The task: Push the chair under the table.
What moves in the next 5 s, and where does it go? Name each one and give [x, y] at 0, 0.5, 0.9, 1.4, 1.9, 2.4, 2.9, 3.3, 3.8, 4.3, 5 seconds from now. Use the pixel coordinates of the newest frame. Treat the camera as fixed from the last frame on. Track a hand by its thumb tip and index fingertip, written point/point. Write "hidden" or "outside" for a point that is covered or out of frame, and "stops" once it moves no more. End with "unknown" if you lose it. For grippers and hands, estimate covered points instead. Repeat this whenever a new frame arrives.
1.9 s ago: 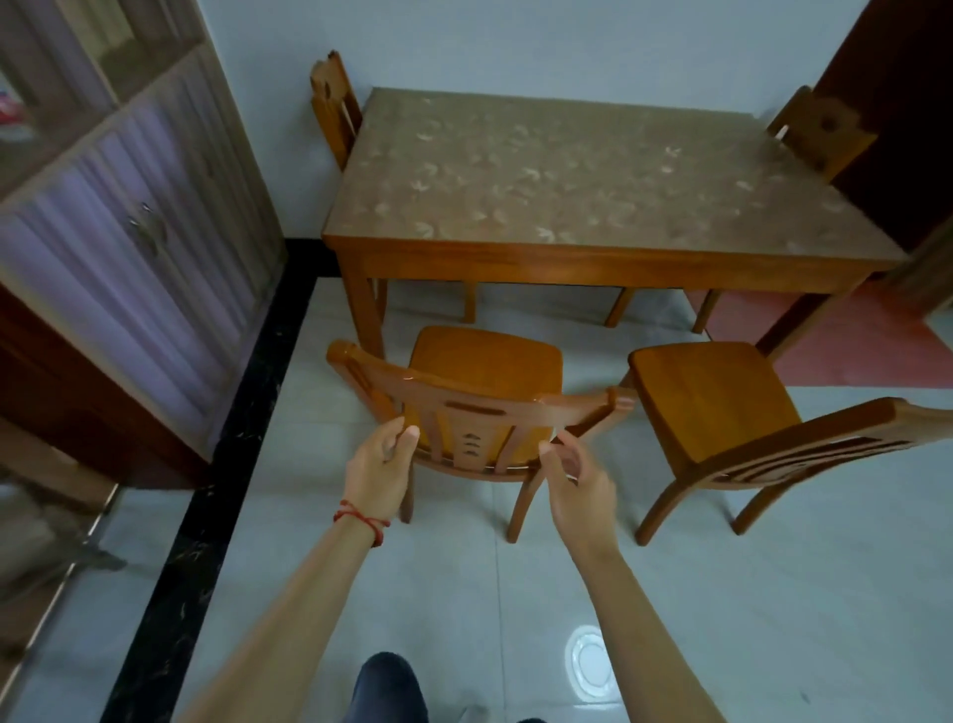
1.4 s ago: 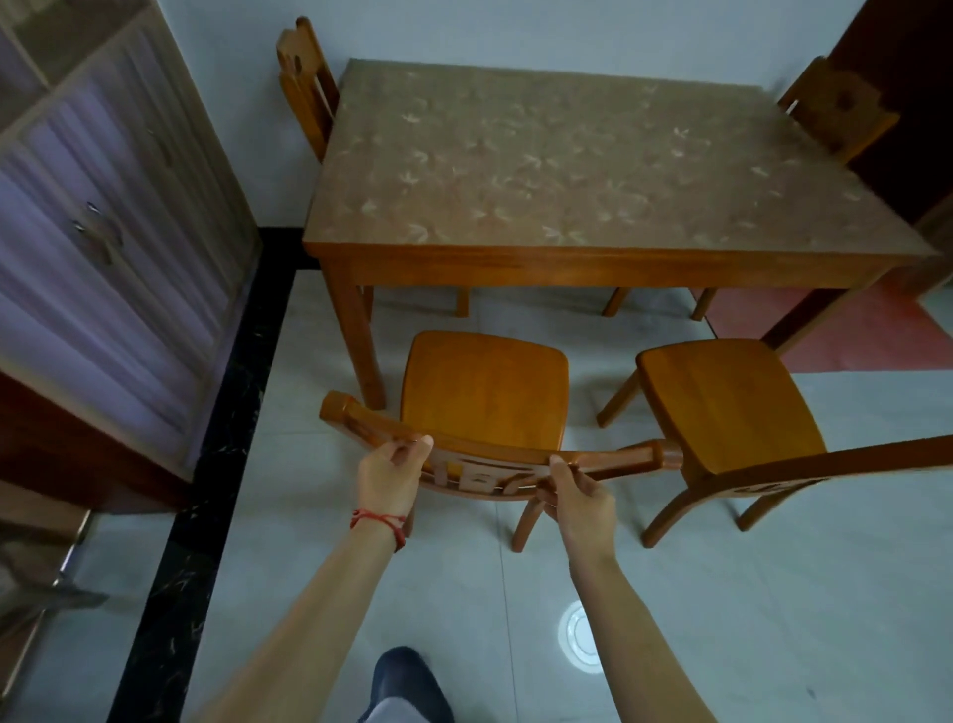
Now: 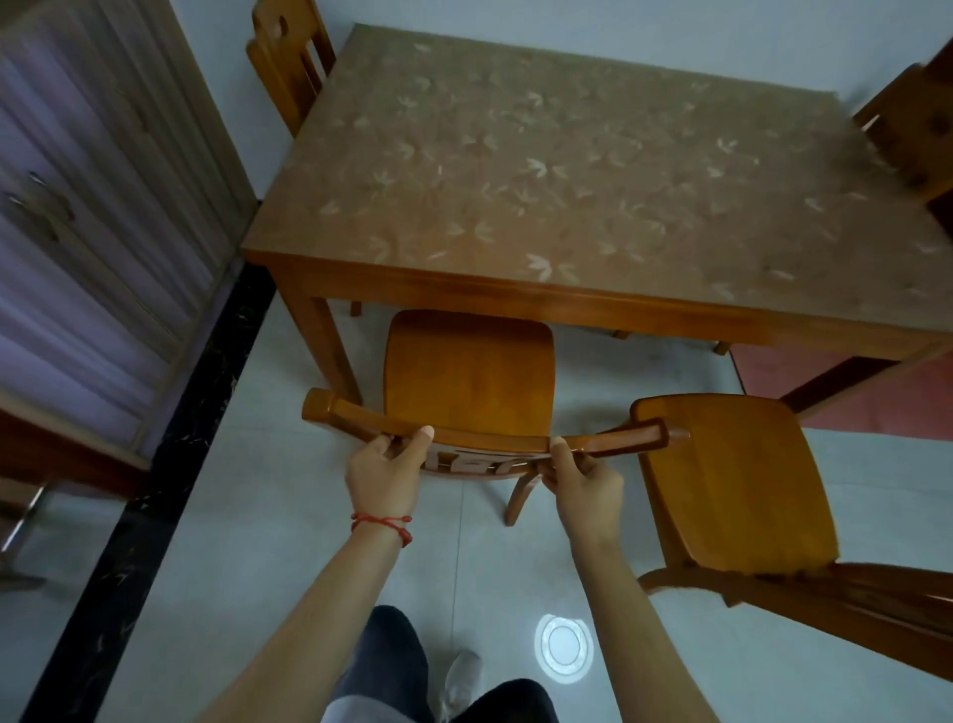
wooden dining chair: [474, 438] [474, 396] [470, 375] [476, 355] stops
left hand: [427, 422]/[427, 440] [429, 345]/[429, 361] [431, 303]/[431, 314] [438, 270]/[439, 278] [435, 263]/[437, 270] [436, 271]/[430, 284] [497, 349]/[488, 319] [590, 436]/[582, 406] [768, 687]/[782, 631] outside outside
right hand: [556, 437]/[542, 464] [544, 358]/[533, 380] [538, 313]/[527, 336] [541, 280]/[532, 308] [537, 275]/[526, 300] [542, 288]/[535, 303] [557, 373]/[585, 357] [650, 474]/[684, 459] outside outside outside

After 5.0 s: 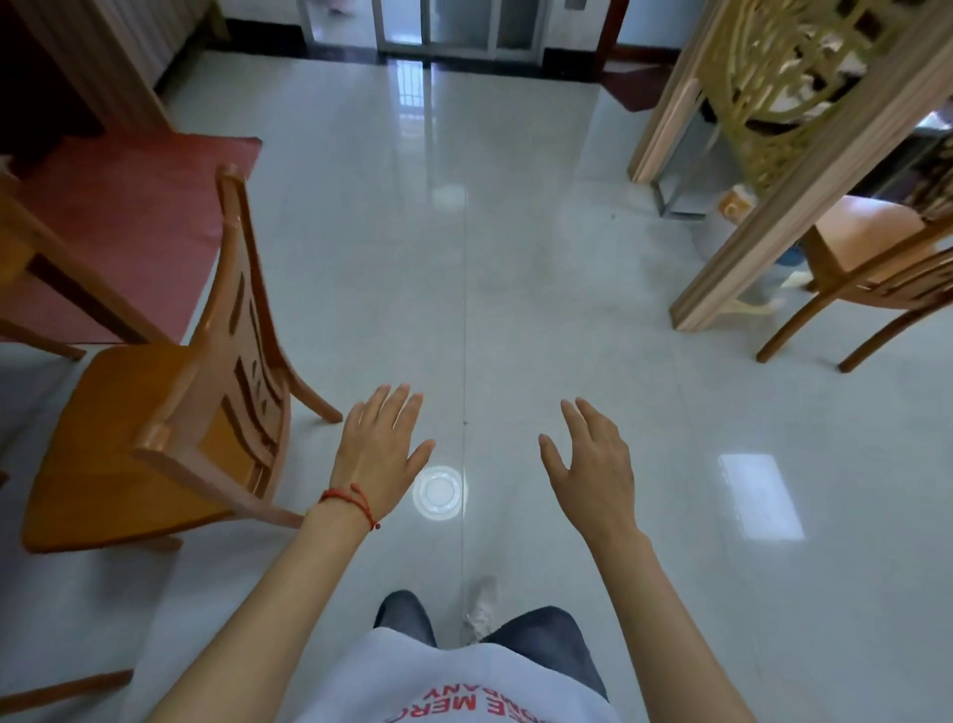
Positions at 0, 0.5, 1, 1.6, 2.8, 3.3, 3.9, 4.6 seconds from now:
wooden dining chair: [201, 425] [201, 425] [201, 425] [201, 425] [226, 416] [232, 418] [167, 430] [67, 436]
left hand: [426, 441]/[406, 412] [451, 312]/[432, 287] [420, 222]/[397, 223] [364, 259]/[321, 258] [198, 319]/[220, 336] [186, 328]/[222, 345] [43, 356]/[86, 368] outside
right hand: [545, 441]/[566, 412] [549, 299]/[562, 274] [491, 202]/[497, 190] [386, 183]/[362, 166] [219, 224]/[231, 227] [208, 227]/[225, 241] [94, 244]/[121, 258] outside

